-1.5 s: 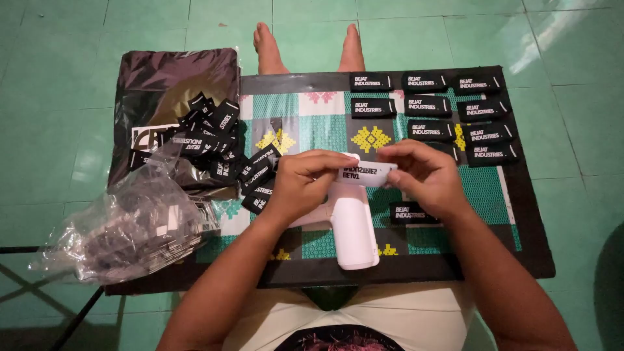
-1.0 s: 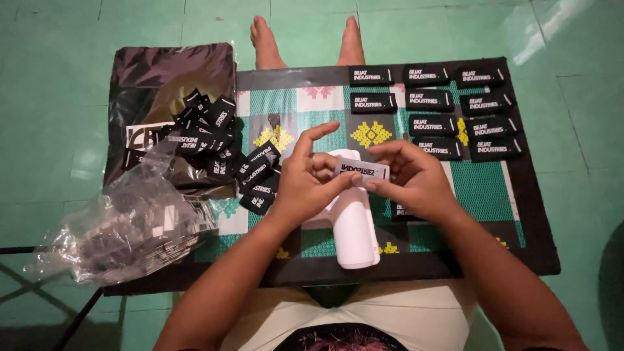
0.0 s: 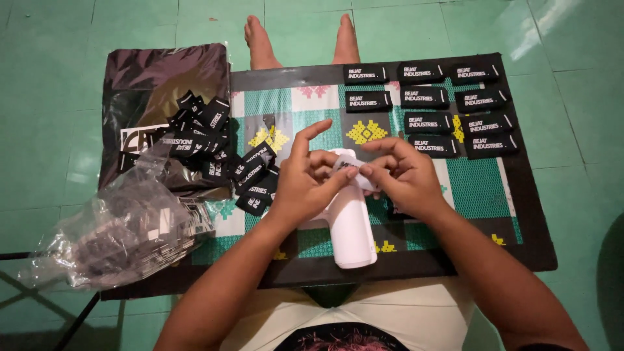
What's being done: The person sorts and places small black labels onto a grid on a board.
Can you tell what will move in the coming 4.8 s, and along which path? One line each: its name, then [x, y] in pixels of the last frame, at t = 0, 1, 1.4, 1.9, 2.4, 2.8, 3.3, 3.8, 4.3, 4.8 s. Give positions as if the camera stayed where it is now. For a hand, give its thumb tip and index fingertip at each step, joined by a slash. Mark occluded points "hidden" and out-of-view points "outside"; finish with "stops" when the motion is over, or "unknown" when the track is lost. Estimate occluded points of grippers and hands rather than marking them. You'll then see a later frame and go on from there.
black woven label with white lettering: [355, 172] [365, 158] [367, 152] [357, 155] [358, 153] [360, 153] [375, 159] [421, 204] stops
left hand: [351, 172]/[328, 124] [334, 158]/[343, 166] [351, 175]/[337, 138] [334, 159]/[334, 139] [332, 153]/[345, 152] [340, 161]/[345, 142] [358, 173]/[359, 147] [400, 221]/[408, 208] [394, 221]/[400, 197] [396, 233]/[407, 197]
right hand: [366, 170]/[366, 147] [385, 163]/[385, 160] [379, 169]/[379, 152] [378, 162]/[379, 149] [377, 157]/[383, 138] [381, 156]/[385, 140] [401, 159]/[401, 142] [443, 207]/[441, 192] [443, 220]/[449, 211] [434, 218]/[441, 211]

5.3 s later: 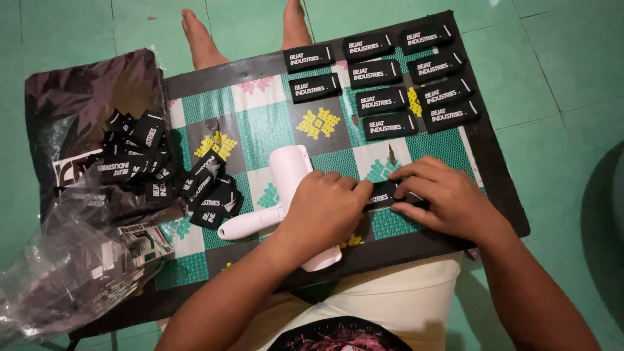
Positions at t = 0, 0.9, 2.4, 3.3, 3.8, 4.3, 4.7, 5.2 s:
left hand: [353, 212]/[362, 188] [350, 202]/[356, 195] [349, 200]/[354, 194] [353, 203]/[358, 198] [356, 195]/[357, 197] [362, 201]/[361, 197] [239, 136]/[249, 109] [166, 130]/[149, 109]
right hand: [394, 206]/[400, 199] [398, 205]/[400, 197] [397, 202]/[396, 186] [393, 205]/[393, 183] [383, 207]/[381, 187] [383, 203]/[381, 184] [376, 183]/[371, 156] [330, 161]/[330, 149]

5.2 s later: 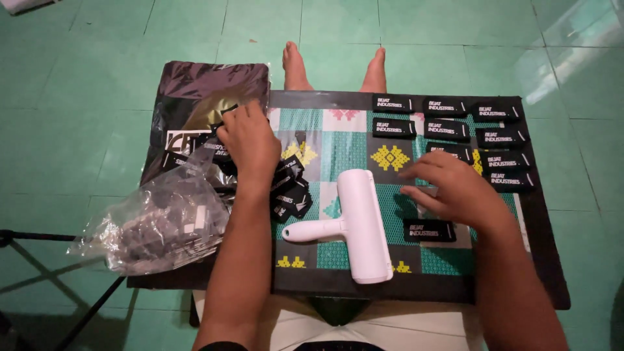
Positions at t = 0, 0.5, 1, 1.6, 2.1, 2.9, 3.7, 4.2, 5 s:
black woven label with white lettering: hidden [302, 117] [376, 160] [388, 160] [411, 176] [437, 230] stops
left hand: [262, 130]/[257, 110] [299, 124]/[300, 99] [375, 161]/[384, 140] [369, 164]/[375, 146] [398, 183]/[402, 171] [411, 243]/[420, 223] [399, 231]/[412, 217] [404, 227]/[415, 220] [410, 235]/[419, 225]
right hand: [404, 191]/[405, 181] [408, 183]/[406, 171] [392, 190]/[383, 173] [415, 169]/[416, 156] [436, 187]/[433, 163] [455, 244]/[455, 229] [450, 247]/[459, 236] [450, 247]/[454, 235] [447, 246]/[449, 230]

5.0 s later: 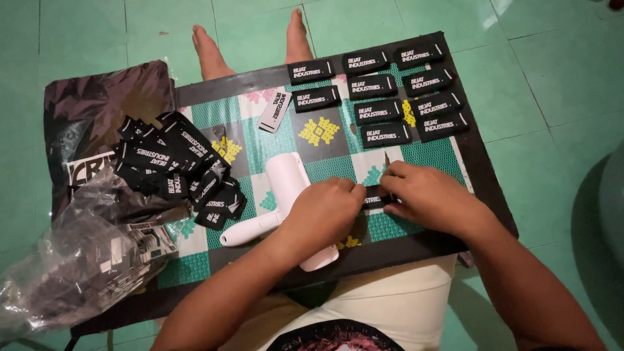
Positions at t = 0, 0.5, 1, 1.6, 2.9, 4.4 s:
black woven label with white lettering: [275, 111] [275, 111] [275, 111] [274, 110] [326, 146] [370, 195]
left hand: [348, 208]/[356, 196] [349, 206]/[353, 197] [346, 207]/[350, 200] [257, 130]/[260, 115] [314, 160]/[314, 145] [355, 205]/[345, 181]
right hand: [388, 210]/[387, 193] [391, 208]/[393, 199] [397, 206]/[397, 198] [362, 160]/[370, 151] [340, 141]/[342, 131] [386, 204]/[386, 175]

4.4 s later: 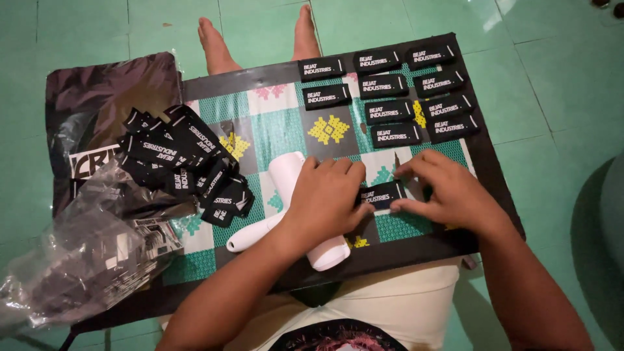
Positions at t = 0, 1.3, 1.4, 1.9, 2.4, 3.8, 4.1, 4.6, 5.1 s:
black woven label with white lettering: hidden hidden hidden hidden hidden hidden hidden [238, 90] [338, 163]
left hand: [366, 206]/[356, 181] [359, 207]/[363, 197] [358, 209]/[363, 197] [355, 210]/[357, 199] [357, 213]/[361, 196] [227, 124]/[218, 100] [188, 134]/[180, 115] [239, 113]/[233, 104] [330, 159]/[317, 124]
right hand: [397, 206]/[398, 176] [399, 210]/[397, 195] [399, 209]/[399, 197] [401, 207]/[402, 196] [402, 208]/[399, 197] [359, 156]/[354, 137] [356, 156]/[350, 140] [351, 152]/[343, 124] [344, 162]/[338, 150]

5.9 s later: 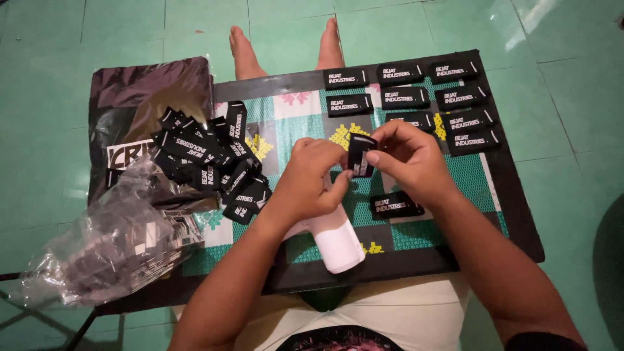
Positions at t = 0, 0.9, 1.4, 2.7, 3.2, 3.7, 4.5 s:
black woven label with white lettering: [361, 156] [402, 203] [400, 204] [398, 206] stops
black woven label with white lettering: [236, 121] [236, 121] [236, 121] [236, 121] [237, 111] [263, 114] [355, 147]
left hand: [349, 175]/[346, 172] [373, 207]/[374, 188] [362, 210]/[373, 188] [368, 212]/[378, 189] [238, 119]/[221, 96] [259, 125]/[257, 114] [234, 134]/[228, 110]
right hand: [367, 156]/[372, 145] [420, 205]/[415, 182] [413, 221]/[416, 200] [404, 223]/[409, 202] [385, 179]/[386, 163] [356, 168]/[355, 152] [366, 143]/[368, 121]

